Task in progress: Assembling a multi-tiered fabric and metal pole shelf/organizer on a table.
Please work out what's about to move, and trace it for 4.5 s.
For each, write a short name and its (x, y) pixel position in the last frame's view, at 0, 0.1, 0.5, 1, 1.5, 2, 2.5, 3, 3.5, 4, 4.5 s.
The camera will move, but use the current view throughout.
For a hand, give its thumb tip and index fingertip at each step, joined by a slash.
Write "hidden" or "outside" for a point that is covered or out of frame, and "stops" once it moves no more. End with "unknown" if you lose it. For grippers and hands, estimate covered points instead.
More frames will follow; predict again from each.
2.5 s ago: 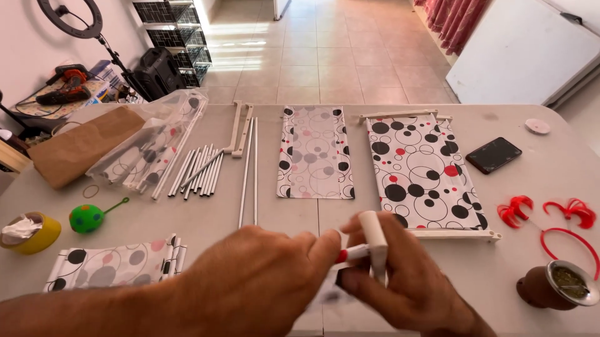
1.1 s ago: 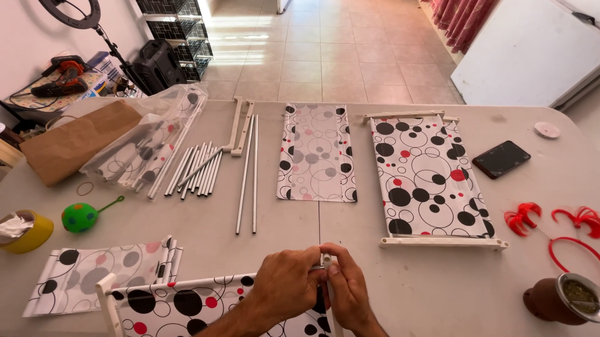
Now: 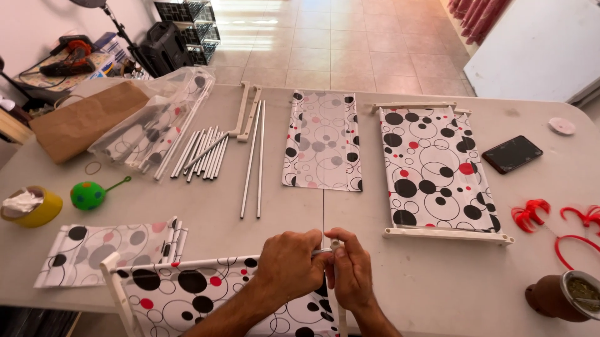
circle-patterned fabric panel: (211, 295) (212, 297) (216, 291) (245, 271) (197, 259) (200, 232) (200, 229) (194, 226) stops
white plastic side bracket: (339, 304) (339, 307) (343, 294) (347, 269) (347, 263) (344, 270) (345, 265) (341, 261) (344, 253) (349, 248) (347, 272)
white plastic side bracket: (120, 300) (121, 301) (128, 298) (143, 272) (72, 271) (108, 212) (109, 209) (101, 212) (100, 217) (105, 216) (107, 211)
left hand: (325, 254)/(307, 258) (324, 254)/(309, 257) (333, 248)/(320, 225) (343, 315)/(332, 333) (342, 272)/(334, 264) (338, 247)/(338, 242) (345, 245)/(339, 240) (333, 234)/(334, 233) (334, 227)/(328, 231) (341, 230)/(331, 226) (344, 233)/(327, 238)
right hand: (341, 247)/(324, 236) (341, 247)/(324, 236) (340, 228)/(327, 217) (343, 223)/(345, 200) (351, 234)/(327, 231) (356, 286)/(352, 223) (355, 272)/(351, 225) (349, 263)/(341, 222) (350, 254)/(346, 216) (348, 257)/(346, 213) (353, 265)/(351, 231)

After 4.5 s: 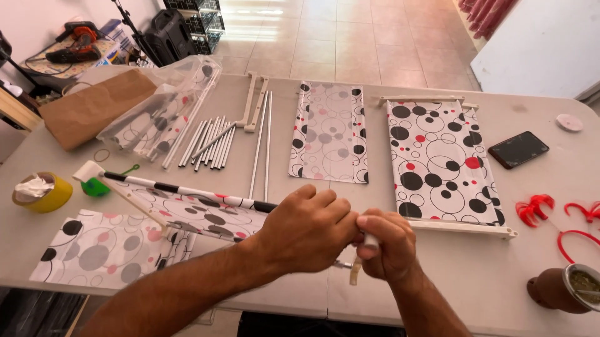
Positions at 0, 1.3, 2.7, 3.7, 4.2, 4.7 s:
circle-patterned fabric panel: (208, 213) (181, 238) (253, 248) (257, 233) (168, 272) (182, 267)
white plastic side bracket: (359, 260) (367, 283) (365, 246) (403, 230) (334, 283) (334, 295)
white plastic side bracket: (127, 197) (68, 217) (57, 238) (87, 230) (30, 299) (99, 269)
left hand: (356, 223)/(338, 228) (350, 253)/(323, 261) (311, 194)/(297, 187) (231, 185)/(220, 178) (318, 233)/(298, 228) (313, 240)/(306, 245)
right hand: (365, 254)/(363, 221) (368, 294)/(358, 263) (379, 192)/(363, 165) (394, 168)/(410, 142) (314, 218)/(316, 205) (325, 252)/(320, 220)

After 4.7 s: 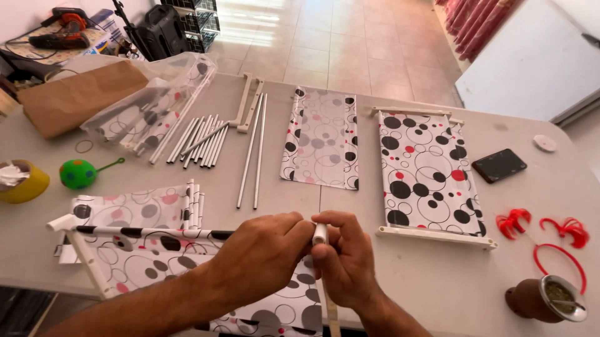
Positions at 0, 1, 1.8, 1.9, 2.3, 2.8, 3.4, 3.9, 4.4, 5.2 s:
circle-patterned fabric panel: (173, 262) (172, 257) (170, 250) (168, 256) (168, 255) (155, 261) (145, 258) (177, 242) (181, 244) (191, 243)
white plastic side bracket: (328, 295) (338, 295) (337, 294) (336, 295) (336, 293) (339, 292) (345, 280) (345, 285) (350, 282) (355, 282)
white plastic side bracket: (86, 260) (79, 266) (72, 249) (60, 257) (49, 258) (2, 278) (24, 257) (92, 245) (68, 248) (105, 253)
left hand: (308, 241)/(301, 245) (299, 243)/(300, 248) (308, 249)/(310, 252) (305, 249)/(304, 250) (308, 246)/(305, 250) (310, 233)/(307, 235) (309, 253)/(314, 254) (334, 225)/(320, 225) (313, 229)/(323, 228) (339, 225)/(324, 225)
right hand: (321, 251)/(316, 221) (325, 246)/(320, 227) (332, 256)/(330, 244) (334, 254)/(329, 235) (341, 253)/(335, 232) (336, 234)/(330, 217) (341, 265)/(338, 248) (344, 235)/(343, 205) (349, 242)/(343, 208) (353, 231)/(357, 206)

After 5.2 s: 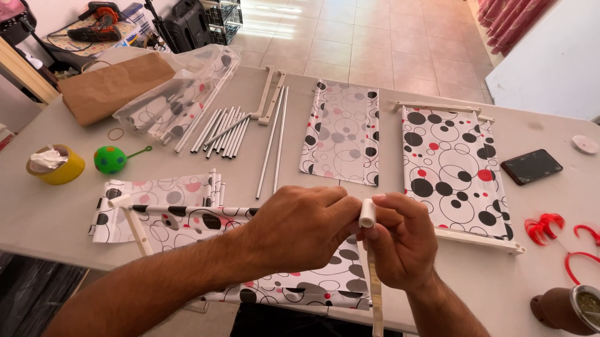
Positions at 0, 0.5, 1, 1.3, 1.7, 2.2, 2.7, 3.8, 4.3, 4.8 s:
circle-patterned fabric panel: (216, 229) (223, 222) (267, 268) (273, 253) (241, 228) (242, 225) (214, 227) (262, 224) stops
white plastic side bracket: (374, 278) (366, 278) (361, 266) (356, 257) (357, 251) (357, 249) (384, 240) (381, 207) (266, 78) (267, 85)
white plastic side bracket: (138, 234) (144, 224) (153, 240) (153, 247) (156, 243) (159, 242) (123, 251) (139, 244) stops
assembled fabric shelf tier: (454, 173) (454, 173) (454, 173) (454, 173) (454, 173) (454, 173) (470, 167) stops
left hand: (359, 220)/(344, 220) (350, 220)/(335, 216) (349, 213)/(346, 218) (342, 210)/(341, 218) (344, 210)/(336, 220) (343, 213)/(338, 224) (308, 187)/(295, 196) (322, 219)/(336, 214) (243, 99)/(244, 104) (254, 96)/(254, 100)
right hand: (373, 227)/(379, 202) (378, 228)/(383, 209) (358, 208)/(357, 195) (358, 206)/(352, 195) (351, 209)/(348, 204) (353, 212)/(352, 207) (389, 199)/(388, 205) (413, 193)/(408, 197) (392, 196)/(397, 190) (392, 200)/(394, 193)

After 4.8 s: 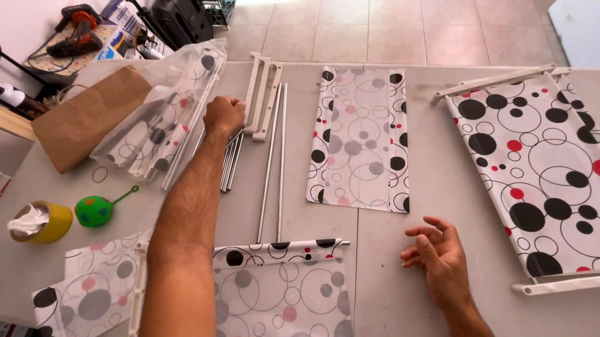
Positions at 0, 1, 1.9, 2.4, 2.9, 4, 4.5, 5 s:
circle-patterned fabric panel: (262, 295) (237, 329) (274, 256) (362, 146) (354, 160) (302, 310) stops
white plastic side bracket: (251, 92) (189, 163) stops
white plastic side bracket: (140, 290) (142, 286) outside outside outside (39, 260) (248, 266) (210, 231)
long metal pole: hidden hidden (157, 308) (136, 284) (117, 263) outside outside outside
long metal pole: hidden hidden (128, 174) (80, 144) (31, 113) (171, 240) (396, 327) (352, 290)
left hand: (240, 105)/(243, 108) (149, 303)/(136, 302) outside unknown
right hand: (422, 235)/(425, 220) (328, 293)/(338, 267) (400, 228)/(394, 223) (435, 173)/(438, 167) (369, 192)/(369, 191) (420, 329)/(423, 318) outside outside

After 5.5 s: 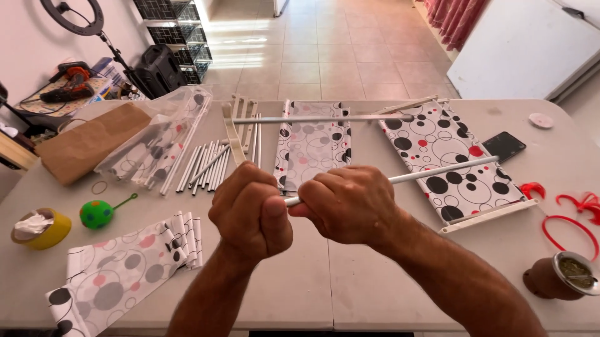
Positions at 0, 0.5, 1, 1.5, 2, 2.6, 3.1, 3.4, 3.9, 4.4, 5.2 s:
white plastic side bracket: (236, 150) (231, 129) (202, 129) (243, 144) (197, 118) (201, 155) (191, 134) (200, 138) (14, 175) outside (104, 208)
long metal pole: (398, 179) (296, 224) (382, 163) (380, 158) (378, 152) (379, 198) (270, 221) (380, 186) (315, 185) (269, 171) (252, 171)
long metal pole: (323, 119) (326, 76) (297, 110) (350, 66) (296, 122) (282, 74) (275, 94) (268, 96) (126, 78) (73, 141) (301, 186)
left hand: (275, 204)/(275, 209) (288, 271)/(271, 241) (228, 176)/(235, 190) (287, 328)/(273, 279) (218, 155)/(231, 174) (275, 321)/(258, 284) (253, 261)/(250, 240) (272, 254)/(260, 232) outside/(57, 249) outside (15, 186)/(49, 192)
right hand: (290, 212)/(314, 201) (284, 216)/(317, 240) (261, 195)/(303, 188) (284, 243)/(319, 261) (250, 181)/(288, 167) (278, 261)/(304, 248) (272, 222)/(296, 236) (274, 219)/(300, 218) (304, 184)/(317, 170) (279, 206)/(271, 205) (272, 201)/(284, 190)

